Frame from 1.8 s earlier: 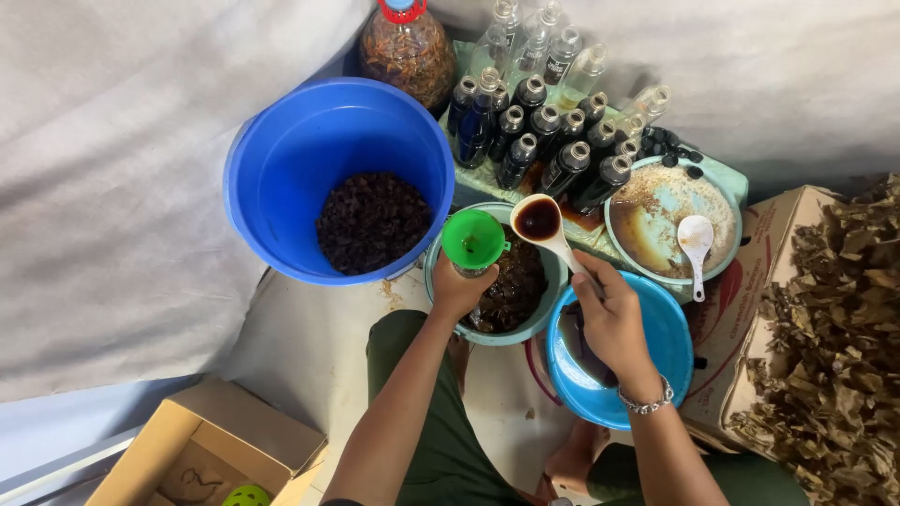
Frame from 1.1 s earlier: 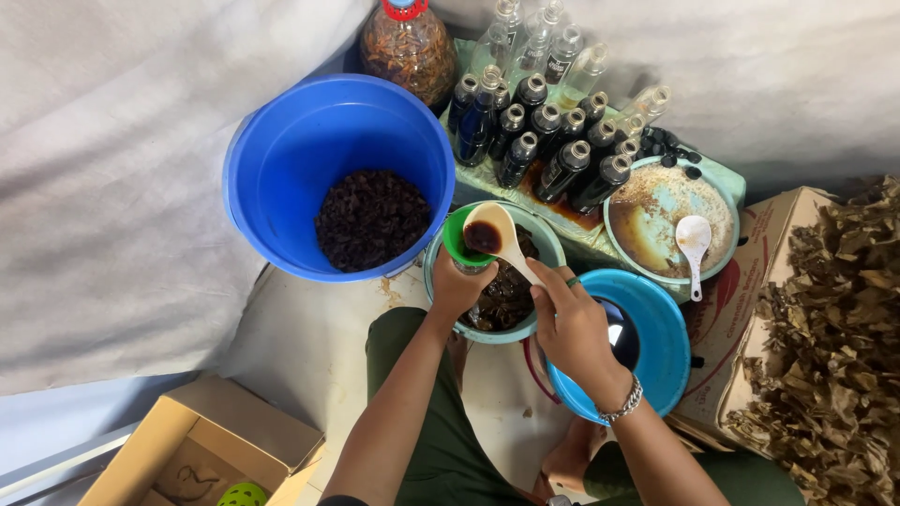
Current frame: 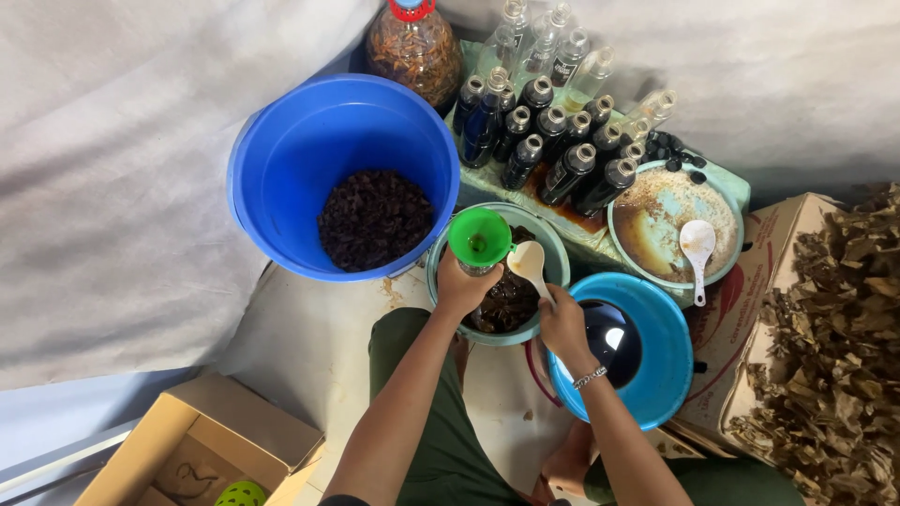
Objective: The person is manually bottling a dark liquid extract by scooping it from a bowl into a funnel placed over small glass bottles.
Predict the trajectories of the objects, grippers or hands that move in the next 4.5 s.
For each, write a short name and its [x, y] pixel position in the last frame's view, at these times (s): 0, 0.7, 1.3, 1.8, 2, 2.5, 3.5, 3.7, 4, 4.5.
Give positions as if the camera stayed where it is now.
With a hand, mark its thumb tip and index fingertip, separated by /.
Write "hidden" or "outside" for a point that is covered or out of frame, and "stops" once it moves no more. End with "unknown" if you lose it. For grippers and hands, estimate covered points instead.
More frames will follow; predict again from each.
cream plastic ladle: [529, 266] [512, 279] [511, 278] [529, 253] [547, 232] [526, 225] [491, 244] [540, 234] [533, 258] [512, 279]
right hand: [542, 300]/[542, 288] [520, 300]/[520, 295] [519, 301]/[520, 295] [540, 294]/[539, 279] [567, 280]/[562, 261] [552, 281]/[552, 254] [536, 296]/[520, 273] [556, 290]/[557, 268] [544, 292]/[550, 276] [516, 300]/[519, 292]

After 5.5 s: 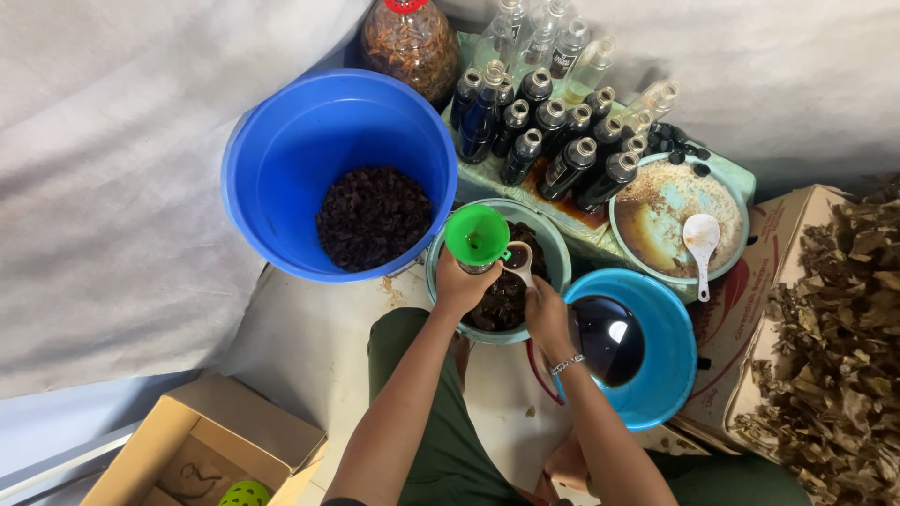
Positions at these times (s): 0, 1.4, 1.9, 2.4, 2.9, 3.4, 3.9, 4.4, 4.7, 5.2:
cream plastic ladle: [519, 260] [506, 221] [507, 219] [560, 213] [523, 268] [514, 282] [518, 272] [556, 218] [521, 215] [500, 226]
right hand: [531, 291]/[533, 277] [541, 273]/[533, 243] [546, 276]/[537, 247] [576, 273]/[581, 243] [535, 292]/[537, 279] [521, 306]/[523, 294] [529, 298]/[531, 285] [581, 268]/[581, 242] [558, 269]/[554, 239] [538, 276]/[528, 248]

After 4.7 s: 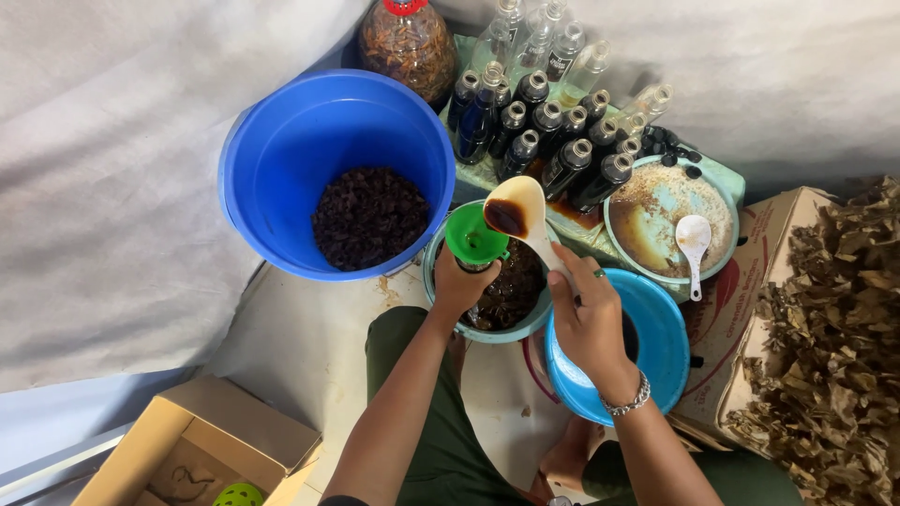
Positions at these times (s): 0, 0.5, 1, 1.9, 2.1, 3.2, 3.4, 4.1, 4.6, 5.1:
green plastic funnel: [475, 235] [471, 237] [472, 237] [479, 235] [478, 236] [504, 243] [507, 241] [633, 234] [654, 241] [643, 237]
cream plastic ladle: [520, 216] [500, 227] [504, 227] [545, 279] [555, 284] [536, 190] [531, 190] [660, 221] [684, 254] [677, 253]
left hand: [497, 261]/[471, 224] [498, 262]/[474, 225] [498, 262]/[475, 226] [495, 265]/[473, 227] [494, 265]/[472, 227] [505, 272]/[488, 238] stops
right hand: [557, 269]/[553, 240] [537, 277]/[527, 249] [539, 279]/[530, 251] [558, 332]/[555, 306] [568, 342]/[561, 309] [532, 235]/[525, 255] [534, 232]/[526, 253] [644, 249]/[631, 259] [660, 266]/[648, 268] [652, 285]/[674, 270]

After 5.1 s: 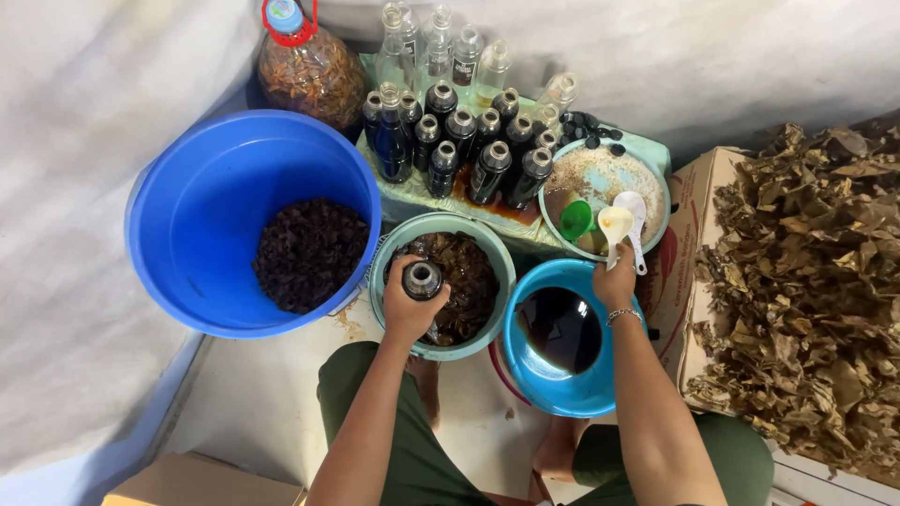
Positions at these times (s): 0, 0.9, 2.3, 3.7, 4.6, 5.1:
small glass bottle of dark liquid: [422, 281] [427, 285] [552, 199] [522, 93] [520, 102] [517, 102]
left hand: [447, 288]/[423, 263] [451, 292]/[429, 266] [466, 279]/[455, 273] stops
right hand: [600, 263]/[619, 245] [537, 275]/[550, 251] [571, 168]/[579, 158] [528, 78]/[531, 73] [524, 97]/[528, 88] [523, 96]/[524, 86]

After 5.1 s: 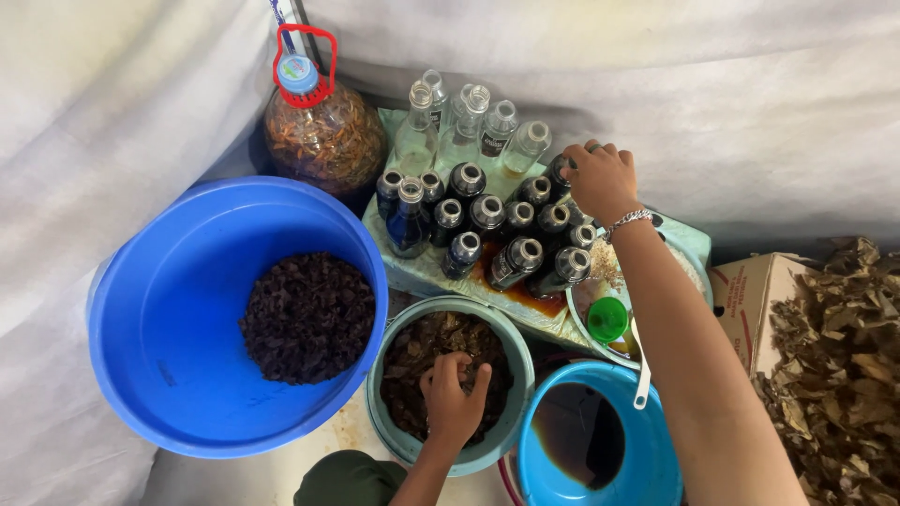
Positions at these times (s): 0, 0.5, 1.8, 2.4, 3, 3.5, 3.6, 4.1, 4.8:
green plastic funnel: [607, 319] [607, 319] [607, 319] [607, 319] [607, 319] [599, 311] [596, 310] [617, 326] [558, 458]
small glass bottle of dark liquid: [558, 173] [576, 174] stops
empty clear glass bottle: hidden hidden [817, 203] outside [496, 453] [488, 439] [490, 438] [493, 435] [483, 419]
left hand: [488, 368]/[471, 362] [488, 368]/[471, 361] [494, 365]/[476, 353] outside/[562, 476] [513, 481]/[503, 424] [507, 464]/[484, 417] [508, 464]/[485, 415] [512, 458]/[487, 411] [502, 448]/[487, 399]
right hand: [567, 169]/[569, 157] [563, 182]/[573, 149] [881, 204]/outside outside [645, 480]/[656, 453] [598, 335]/[603, 314] [594, 327]/[601, 314] [616, 353]/[623, 345] [576, 473]/[572, 480]

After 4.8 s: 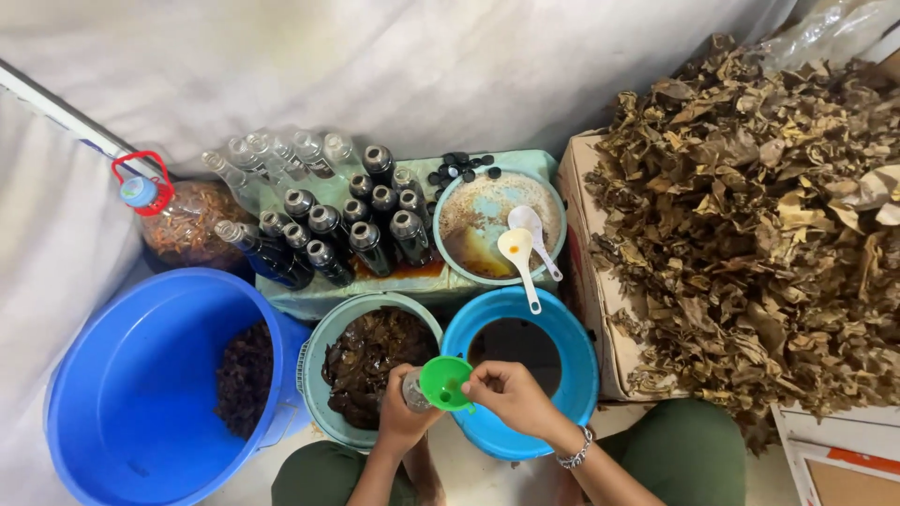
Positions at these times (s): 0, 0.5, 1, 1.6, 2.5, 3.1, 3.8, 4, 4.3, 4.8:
green plastic funnel: [447, 382] [453, 380] [467, 360] [466, 359] [403, 363] [387, 369] [396, 361] [407, 353] [408, 355] [413, 355]
cream plastic ladle: [517, 254] [517, 254] [517, 254] [517, 254] [517, 254] [520, 247] [518, 265] [518, 307] [525, 326] [538, 333]
empty clear glass bottle: [418, 391] [434, 394] [440, 386] [446, 385] [414, 389] [420, 376] [424, 375] [414, 382] stops
left hand: [447, 407]/[418, 373] [462, 407]/[436, 370] [469, 402]/[434, 372] [470, 404]/[436, 373] [443, 380]/[419, 365] [433, 382]/[415, 369] [438, 375]/[407, 347] [440, 371]/[413, 353] stops
right hand: [467, 388]/[469, 395] [473, 384]/[474, 392] [488, 360]/[490, 364] [488, 362]/[493, 372] [530, 297]/[546, 282] [532, 278]/[543, 270] [542, 296]/[546, 295] [544, 334]/[548, 332] [549, 358]/[551, 348] [561, 365]/[558, 353]

